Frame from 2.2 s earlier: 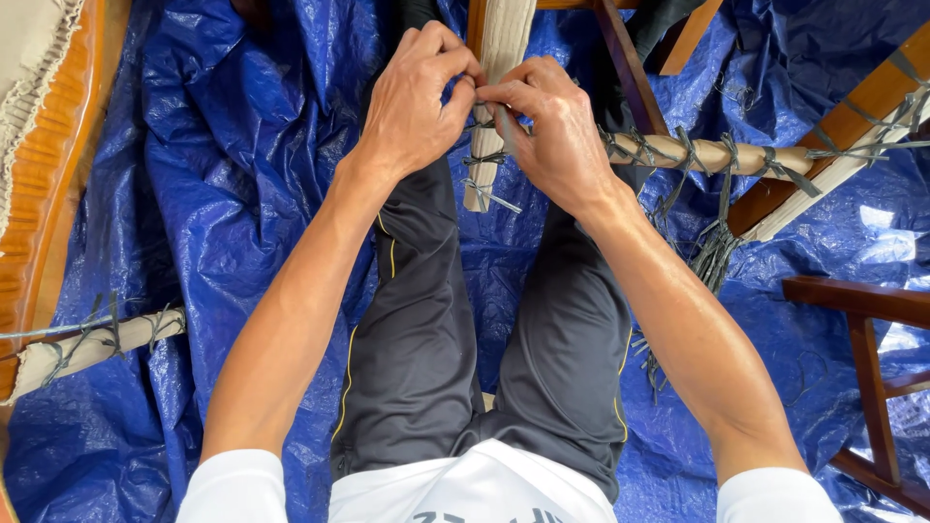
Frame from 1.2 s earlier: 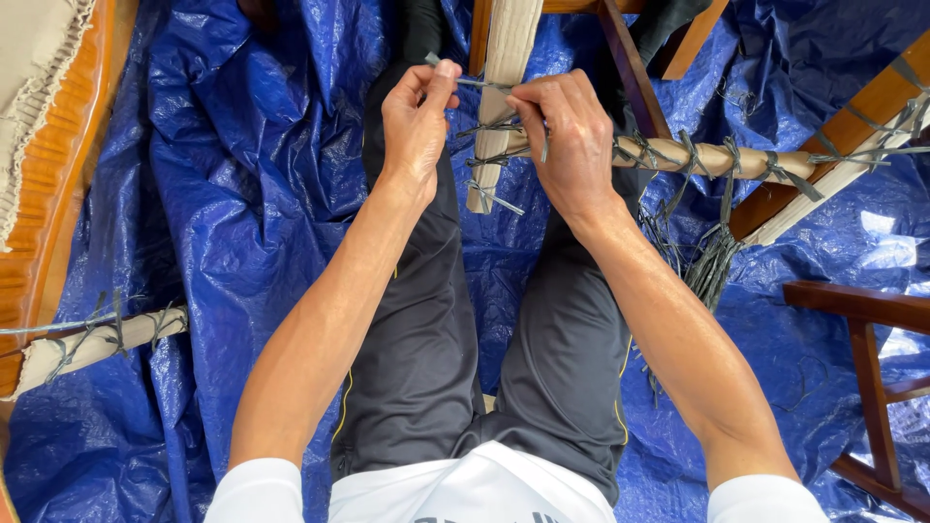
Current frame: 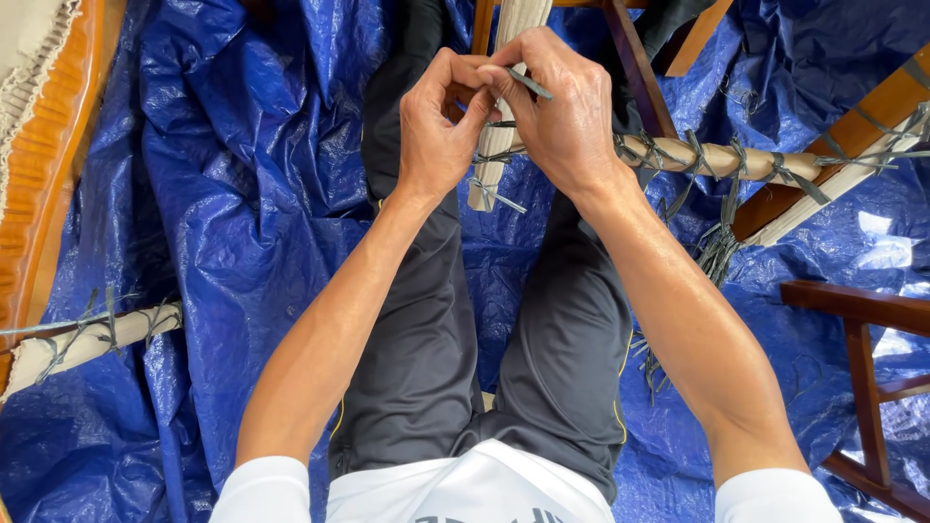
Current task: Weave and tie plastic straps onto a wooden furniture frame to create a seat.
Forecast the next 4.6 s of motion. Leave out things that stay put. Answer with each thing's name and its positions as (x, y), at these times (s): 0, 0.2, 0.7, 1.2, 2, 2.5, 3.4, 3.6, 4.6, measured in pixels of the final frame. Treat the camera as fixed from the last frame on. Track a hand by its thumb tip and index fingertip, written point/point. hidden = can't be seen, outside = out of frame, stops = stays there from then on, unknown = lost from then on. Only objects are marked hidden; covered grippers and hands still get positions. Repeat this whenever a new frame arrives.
gray plastic strap: (501, 78) (496, 74) (488, 76) (495, 77) (498, 80) (498, 83) (512, 78) (510, 80) (532, 89)
left hand: (498, 82)/(488, 86) (498, 81)/(486, 83) (485, 72)/(467, 80) (468, 78)/(454, 86) (482, 83)/(496, 70) (499, 92)/(491, 76) (501, 70)/(502, 74) (478, 61)/(479, 71) (496, 234)/(497, 231)
right hand: (483, 65)/(508, 60) (490, 63)/(511, 55) (502, 87)/(514, 69) (501, 75)/(515, 66) (497, 83)/(509, 84) (511, 85)/(508, 67) (513, 87)/(526, 84) (528, 95)/(532, 96) (669, 295)/(669, 290)

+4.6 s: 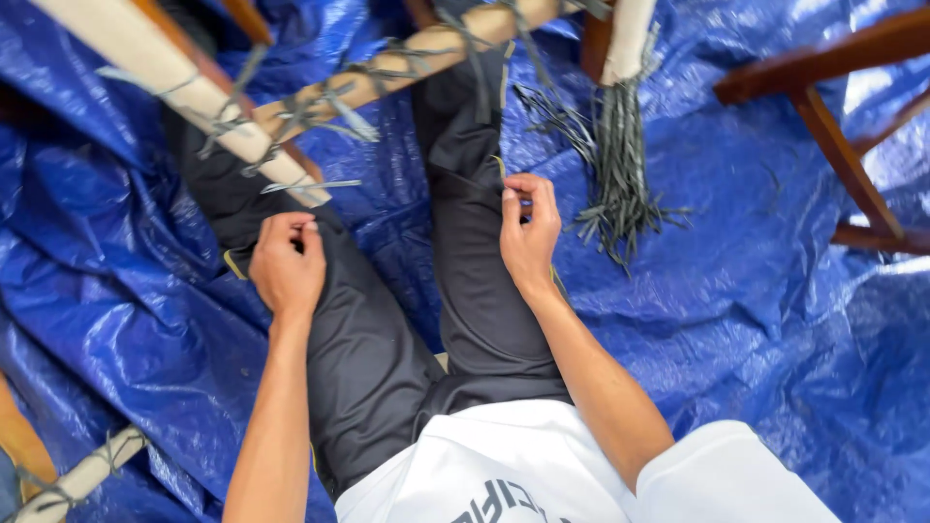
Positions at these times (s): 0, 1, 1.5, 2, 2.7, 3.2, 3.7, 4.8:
gray plastic strap: hidden hidden hidden (633, 187) (678, 165) (470, 161) (308, 208) outside
left hand: (312, 225)/(311, 221) (316, 230)/(312, 227) (306, 229)/(302, 230) (319, 223)/(316, 223) (604, 217)/(602, 204) (483, 177)/(494, 173) (360, 222)/(366, 204) outside
right hand: (510, 189)/(508, 184) (595, 217)/(604, 206) (651, 213)/(661, 203) (631, 185)/(639, 185) (670, 188)/(664, 193) (527, 232)/(527, 236) (377, 252)/(360, 240) outside

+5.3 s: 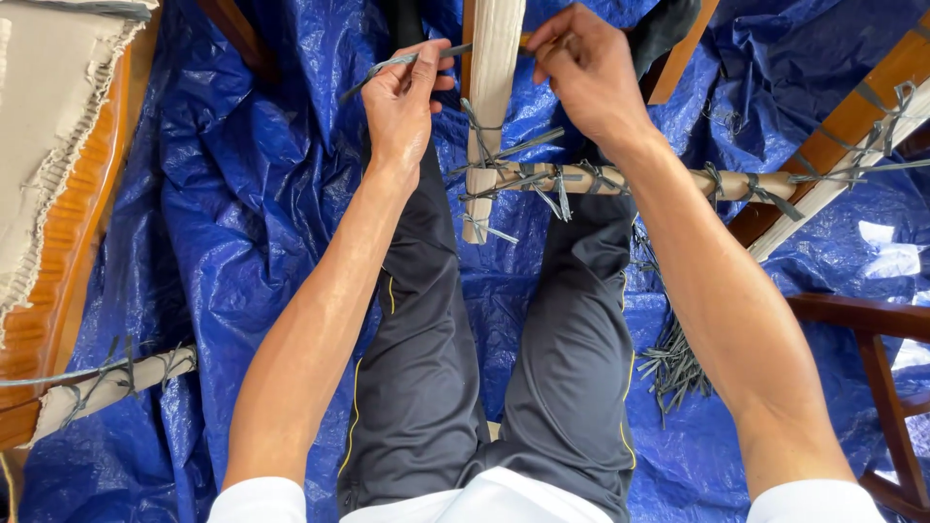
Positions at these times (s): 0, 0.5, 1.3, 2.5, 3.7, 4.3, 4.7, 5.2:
gray plastic strap: (462, 49) (472, 82) (500, 119) (504, 93) (499, 85) (498, 89) (512, 98) (484, 108)
left hand: (431, 50)/(446, 45) (457, 79)/(457, 78) (497, 122)/(492, 110) (493, 92)/(486, 87) (463, 72)/(466, 90) (441, 69)/(450, 68) (492, 100)/(491, 78) (493, 105)/(490, 100)
right hand: (541, 52)/(533, 41) (539, 98)/(528, 92) (518, 104)/(513, 92) (508, 100)/(501, 86) (524, 95)/(537, 99) (542, 116)/(556, 121) (527, 105)/(543, 109) (496, 110)/(498, 98)

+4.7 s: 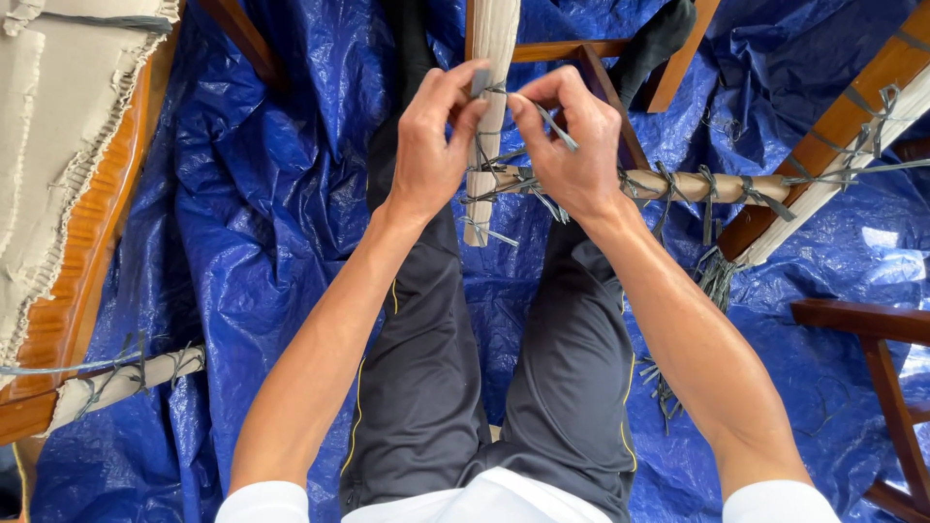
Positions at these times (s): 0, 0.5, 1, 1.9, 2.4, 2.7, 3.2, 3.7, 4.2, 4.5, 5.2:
gray plastic strap: (497, 90) (472, 101) (470, 94) (477, 96) (483, 89) (485, 94) (483, 98) (474, 90) (469, 101) stops
left hand: (481, 95)/(479, 73) (481, 100)/(478, 95) (483, 120)/(470, 114) (474, 99)/(476, 87) (477, 75)/(464, 92) (482, 79)/(473, 86) (485, 83)/(476, 94) (453, 71)/(456, 79) (446, 114)/(449, 111) (445, 247)/(439, 241) (462, 275)/(462, 272)
right hand: (513, 98)/(529, 103) (485, 105)/(486, 93) (486, 93)/(487, 79) (491, 105)/(487, 93) (499, 94)/(497, 92) (494, 91)/(501, 94) (490, 94)/(499, 97) (486, 109)/(496, 108) (561, 211)/(571, 202) (614, 314)/(616, 310) (646, 363)/(648, 355)

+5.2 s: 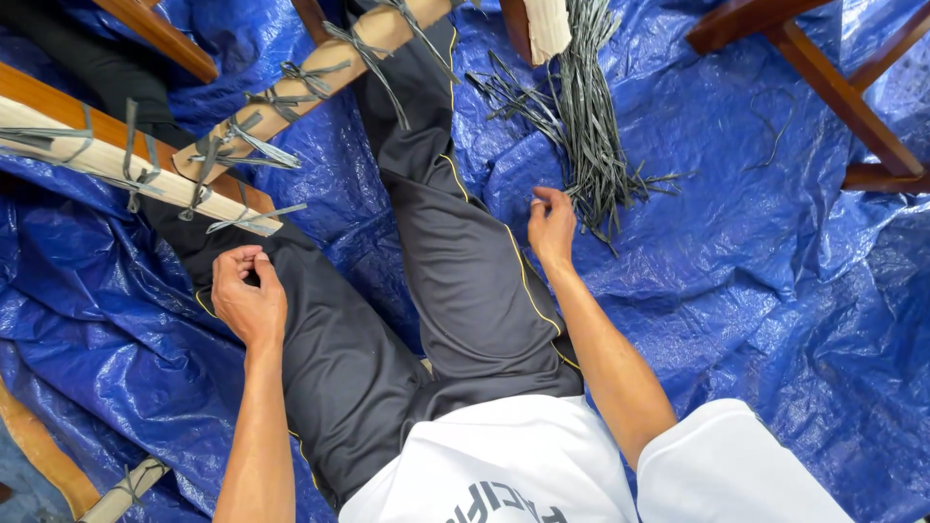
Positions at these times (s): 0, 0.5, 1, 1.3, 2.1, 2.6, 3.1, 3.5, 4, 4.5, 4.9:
gray plastic strap: hidden hidden (562, 197) (561, 182) (552, 162) (396, 212) (234, 237) (99, 209) outside outside outside
left hand: (261, 255)/(258, 254) (259, 257)/(255, 256) (257, 259)/(254, 258) (258, 259)/(255, 258) (261, 258)/(255, 256) (356, 243)/(365, 229) (218, 268)/(234, 241) (108, 267)/(95, 252) outside outside outside
right hand: (538, 200)/(538, 191) (534, 213)/(543, 216) (562, 197)/(559, 209) (547, 190)/(545, 196) (530, 178)/(543, 161) (419, 257)/(413, 225) (315, 312)/(311, 302) (132, 243)/(130, 233) outside outside outside

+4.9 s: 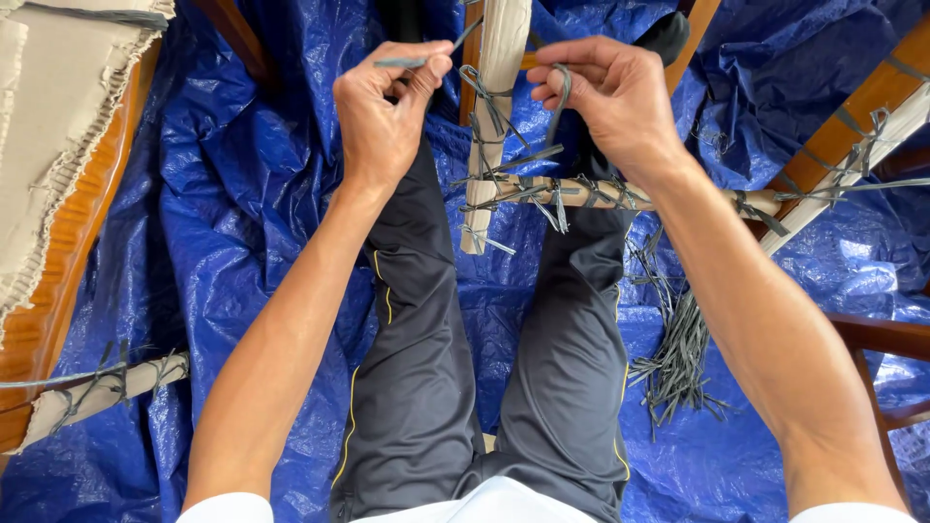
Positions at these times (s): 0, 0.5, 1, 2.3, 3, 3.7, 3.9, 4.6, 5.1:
gray plastic strap: (480, 26) (490, 65) (475, 66) (489, 48) (487, 42) (471, 54) (470, 45) (484, 49) (490, 50)
left hand: (446, 55)/(445, 42) (495, 104)/(486, 90) (473, 34)/(469, 36) (415, 28)/(425, 32) (494, 53)/(473, 64) (420, 39)/(418, 44) (464, 63)/(450, 61) (476, 54)/(475, 38) (485, 59)/(479, 43)
right hand: (557, 74)/(539, 55) (497, 58)/(492, 42) (494, 64)/(490, 65) (528, 58)/(540, 69) (496, 42)/(503, 35) (497, 51)/(498, 56) (481, 42)/(490, 35) (492, 42)/(495, 41) (493, 30)/(510, 25)

